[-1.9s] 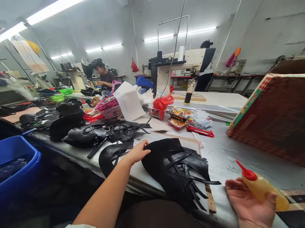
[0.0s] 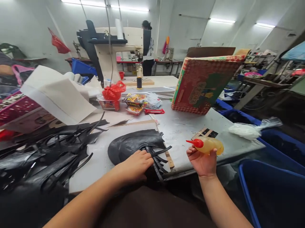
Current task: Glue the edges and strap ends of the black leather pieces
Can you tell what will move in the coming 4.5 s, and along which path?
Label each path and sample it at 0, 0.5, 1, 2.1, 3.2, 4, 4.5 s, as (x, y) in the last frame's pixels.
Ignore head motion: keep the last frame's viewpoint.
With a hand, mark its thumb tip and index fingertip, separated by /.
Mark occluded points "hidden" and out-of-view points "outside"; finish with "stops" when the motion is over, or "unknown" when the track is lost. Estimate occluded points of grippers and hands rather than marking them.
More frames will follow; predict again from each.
glue bottle with red nozzle: (210, 146) (215, 150) (203, 152) (203, 157) (171, 115) (169, 117) (173, 121)
black leather shoe upper: (136, 150) (136, 149) (136, 148) (137, 149) (138, 155) stops
left hand: (145, 177)/(150, 170) (156, 154)/(153, 154) (161, 152)/(158, 154) (159, 152)/(157, 154) (144, 135)/(143, 131) (146, 131)/(145, 129) (146, 130)/(145, 128)
right hand: (217, 150)/(199, 141) (219, 156)/(210, 143) (197, 157)/(198, 147) (198, 166)/(196, 154) (169, 118)/(168, 115) (166, 121)/(168, 115) (170, 126)/(172, 119)

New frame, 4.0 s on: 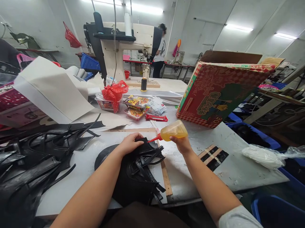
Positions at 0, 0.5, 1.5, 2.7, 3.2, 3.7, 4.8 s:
glue bottle with red nozzle: (173, 131) (178, 137) (204, 166) hidden hidden (197, 176) (227, 200)
black leather shoe upper: (132, 172) (133, 172) (130, 171) outside outside (24, 188) (24, 188)
black leather shoe upper: hidden hidden hidden (136, 179) (136, 179) (136, 179) (128, 164)
left hand: (143, 143)/(143, 140) (144, 142)/(143, 139) (112, 164)/(108, 153) outside outside outside (159, 178)/(158, 178)
right hand: (169, 136)/(172, 127) (173, 143)/(176, 132) (216, 170)/(198, 158) unknown

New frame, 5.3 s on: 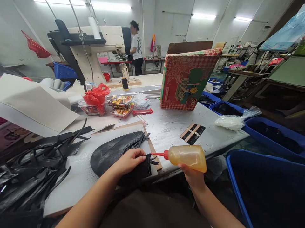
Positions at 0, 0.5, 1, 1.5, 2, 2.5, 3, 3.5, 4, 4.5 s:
glue bottle with red nozzle: (186, 157) (185, 158) (188, 159) (165, 123) (147, 126) (149, 130) (154, 118) (150, 117) (154, 120) (160, 123)
black leather shoe upper: (120, 156) (121, 156) (121, 156) (125, 163) stops
left hand: (146, 157)/(146, 160) (147, 158)/(145, 160) (144, 160)/(144, 162) (132, 141)/(128, 135) (133, 141)/(129, 138) (128, 135)/(128, 133) (130, 138)/(130, 136) stops
right hand: (177, 163)/(182, 151) (180, 166)/(178, 155) (186, 166)/(183, 155) (165, 124)/(161, 122) (148, 126)/(144, 125) (151, 128)/(146, 127) (150, 122)/(153, 115) (145, 122)/(148, 114) (150, 126)/(153, 117) (154, 131)/(157, 121)

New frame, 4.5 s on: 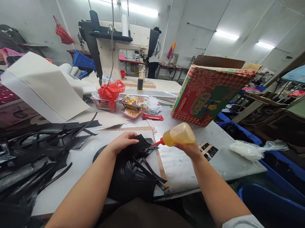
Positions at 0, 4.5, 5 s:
black leather shoe upper: (130, 170) outside outside
left hand: (141, 142)/(140, 140) outside outside

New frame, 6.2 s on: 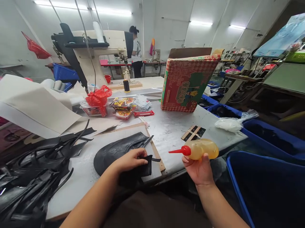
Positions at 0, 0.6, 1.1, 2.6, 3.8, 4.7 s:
glue bottle with red nozzle: (201, 149) (191, 152) (189, 153) (166, 121) (158, 120) (175, 120)
black leather shoe upper: (122, 156) (123, 154) (123, 154) (126, 162) stops
left hand: (147, 163)/(145, 161) (152, 155)/(152, 155) (152, 155)/(152, 156) (139, 139)/(136, 134) (140, 140)/(138, 137) (131, 140)/(130, 135)
right hand: (206, 154)/(196, 145) (185, 156)/(186, 147) (182, 158)/(185, 148) (162, 125)/(163, 121) (156, 123)/(155, 119) (177, 121)/(171, 120)

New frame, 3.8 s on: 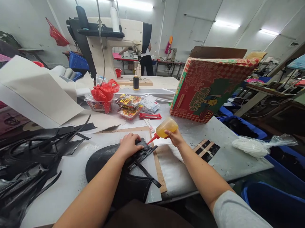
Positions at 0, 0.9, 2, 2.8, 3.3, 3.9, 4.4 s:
glue bottle with red nozzle: (166, 128) (188, 133) (196, 155) (194, 161) (197, 169) (203, 174) (194, 177)
black leather shoe upper: (123, 172) (124, 173) (140, 126) stops
black leather shoe upper: hidden hidden (122, 160) (113, 168) (116, 169) stops
left hand: (142, 146)/(140, 142) (132, 146)/(132, 139) (132, 118)/(130, 116) (129, 177)/(129, 162) (138, 191)/(126, 186) (138, 175)/(133, 176) (147, 181)/(148, 174)
right hand: (164, 131)/(163, 126) (192, 134)/(182, 131) (203, 157)/(189, 149) (200, 170)/(189, 154) (203, 177)/(192, 160) (209, 182)/(197, 164) (187, 184)/(193, 170)

